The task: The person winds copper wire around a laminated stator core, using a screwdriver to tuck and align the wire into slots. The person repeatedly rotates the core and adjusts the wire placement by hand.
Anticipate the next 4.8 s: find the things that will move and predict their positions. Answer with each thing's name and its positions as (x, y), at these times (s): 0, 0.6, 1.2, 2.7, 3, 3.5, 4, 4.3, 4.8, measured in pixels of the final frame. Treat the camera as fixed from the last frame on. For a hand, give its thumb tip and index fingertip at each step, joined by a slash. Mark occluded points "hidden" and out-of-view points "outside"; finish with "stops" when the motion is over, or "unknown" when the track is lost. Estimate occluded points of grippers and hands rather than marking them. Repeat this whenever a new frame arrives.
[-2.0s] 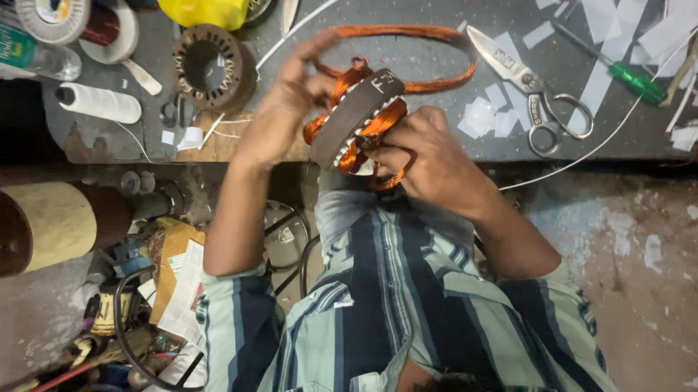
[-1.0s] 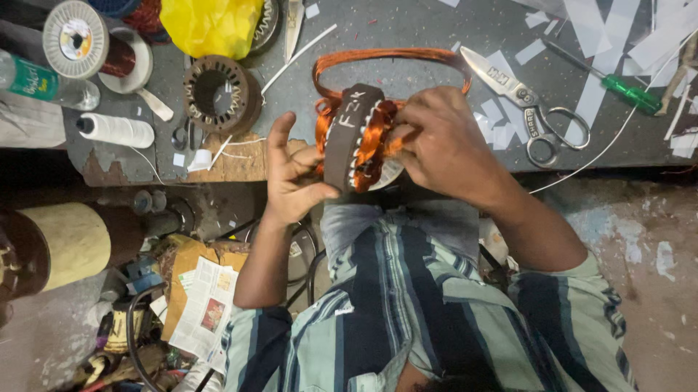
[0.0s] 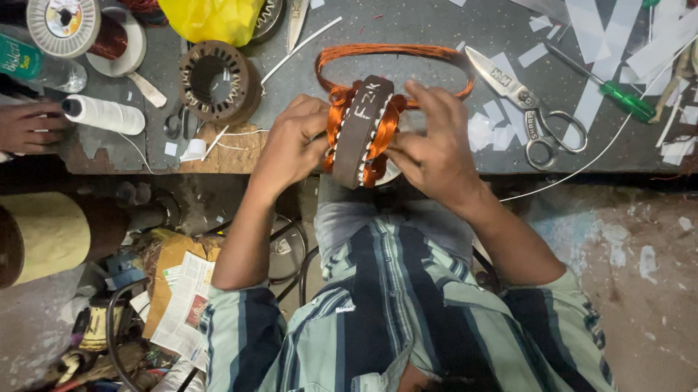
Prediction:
left hand: (325, 139)/(339, 122) (329, 145)/(330, 137) (334, 150)/(340, 137) (329, 147)/(329, 138) (329, 147)/(328, 139) (330, 148)/(328, 139) (325, 147)/(331, 135) (324, 148)/(336, 133) (318, 151)/(331, 136)
right hand: (388, 152)/(396, 139) (417, 147)/(402, 148) (446, 183)/(457, 154) (425, 180)/(428, 172) (390, 165)/(392, 160) (389, 163)/(400, 165) (391, 164)/(399, 164) (388, 164)/(393, 159) (387, 169)/(390, 158)

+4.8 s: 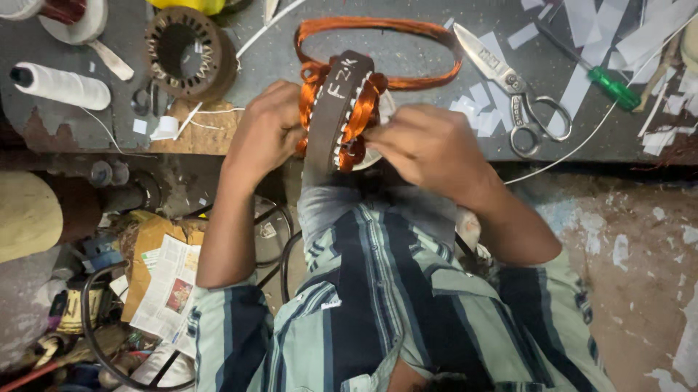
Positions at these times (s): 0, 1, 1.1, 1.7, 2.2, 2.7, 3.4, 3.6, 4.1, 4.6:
stator core with copper windings: (337, 117) (342, 113) (341, 116) (333, 110) (338, 105) (345, 108) (356, 102) (355, 104) (358, 94) (361, 99)
left hand: (300, 126)/(312, 109) (327, 114)/(331, 95) (327, 119)/(332, 100) (313, 105)/(321, 91) (328, 114)/(330, 91) (319, 112)/(313, 90) (324, 117)/(320, 98) (337, 118)/(333, 97) (317, 113)/(315, 97) (325, 119)/(322, 97)
right hand: (372, 144)/(374, 132) (373, 121)/(373, 108) (372, 126)/(372, 110) (382, 122)/(370, 110) (368, 118)/(369, 100) (373, 104)/(378, 96) (372, 99)/(379, 91) (372, 99)/(381, 89) (370, 93)/(384, 25) (369, 94)/(357, 41)

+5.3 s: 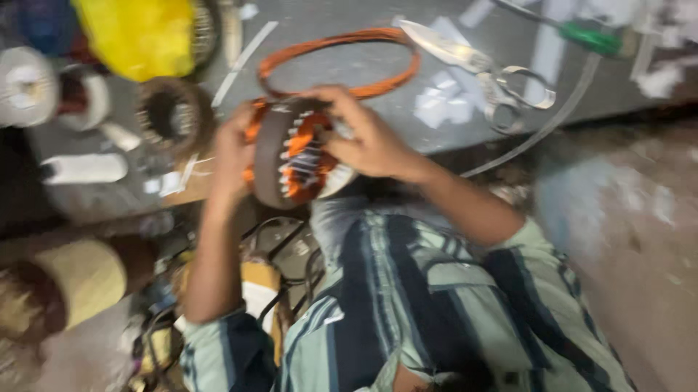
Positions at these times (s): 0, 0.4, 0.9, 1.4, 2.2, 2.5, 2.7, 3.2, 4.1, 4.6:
stator core with copper windings: (288, 152) (291, 160) (291, 160) (291, 160) (312, 149) (315, 148) (316, 148) (318, 149) (340, 168) (342, 141)
small white insulation paper piece: hidden hidden (380, 203) (353, 231) hidden hidden hidden hidden hidden hidden
left hand: (281, 134)/(274, 116) (212, 231)/(214, 212) (373, 208)/(375, 192) (337, 242)/(336, 235) (307, 138)/(307, 126) (308, 136)/(306, 123) (306, 136)/(308, 122) (280, 176)/(296, 156) (326, 144)/(348, 119) (289, 174)/(273, 114)
right hand: (321, 136)/(300, 88) (442, 165)/(460, 128) (387, 207)/(386, 197) (363, 225)/(367, 217) (357, 139)/(359, 132) (359, 141)/(360, 134) (377, 159)/(352, 142) (369, 163)/(362, 158) (367, 165)/(353, 101) (387, 136)/(392, 98)

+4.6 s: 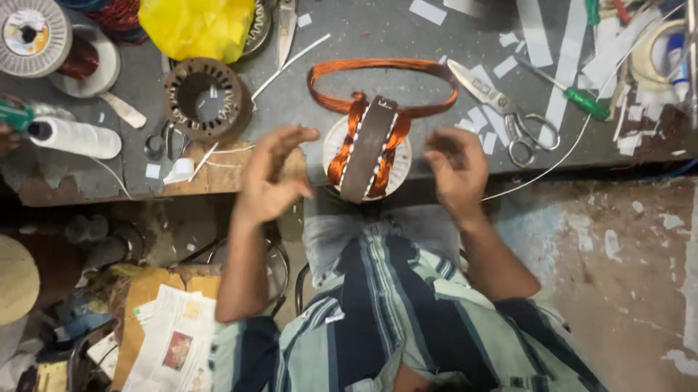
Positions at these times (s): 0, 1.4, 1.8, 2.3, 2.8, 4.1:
stator core with copper windings: (369, 148) (289, 93) (324, 106) (304, 116) (320, 135) (320, 144)
green-handled screwdriver: (568, 93) (568, 93) (568, 93) (568, 93) (589, 52) (408, 165)
left hand: (319, 168)/(310, 112) (257, 115)/(257, 112) (287, 128)/(290, 122) (321, 190)/(304, 153) (315, 204)/(306, 171) (332, 192)/(319, 150)
right hand: (411, 149)/(422, 117) (328, 116)/(314, 91) (337, 141)/(333, 121) (439, 72)/(440, 54) (572, 62)/(585, 52) (429, 186)/(380, 155)

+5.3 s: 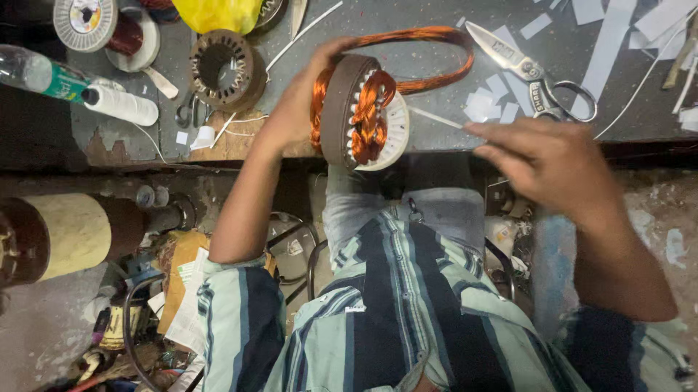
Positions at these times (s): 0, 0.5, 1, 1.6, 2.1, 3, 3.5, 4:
stator core with copper windings: (351, 111) (357, 121) (356, 116) (349, 119) (349, 114) (349, 137) stops
green-handled screwdriver: (476, 130) (452, 136) (446, 125) (415, 118) (440, 107) (438, 145) stops
left hand: (349, 112)/(342, 49) (368, 112)/(371, 82) (362, 118)/(363, 70) (359, 121)/(373, 86) (319, 100)/(335, 50) (337, 195)/(335, 157) (369, 200)/(343, 149) (368, 199)/(353, 149)
right hand: (487, 150)/(477, 134) (456, 152)/(447, 135) (450, 141)/(430, 125) (410, 133)/(388, 116) (453, 131)/(427, 106) (437, 151)/(404, 136) (431, 151)/(405, 134) (424, 150)/(404, 135)

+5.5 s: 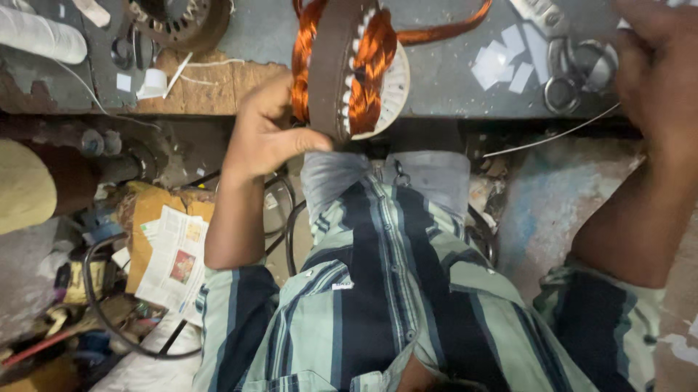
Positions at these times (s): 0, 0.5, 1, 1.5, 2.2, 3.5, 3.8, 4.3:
stator core with copper windings: (342, 68) (321, 101) stops
copper wire coil loop: (404, 16) (353, 5) (281, 9) outside outside (7, 47) hidden (43, 70)
second copper wire coil loop: hidden hidden hidden hidden (474, 30) (268, 52) stops
left hand: (328, 154)/(327, 85) (293, 148)/(288, 75) outside outside outside (191, 73)/(209, 69) (183, 60)/outside (257, 90)/outside
right hand: (620, 59)/(608, 30) outside outside outside (537, 8)/outside unknown

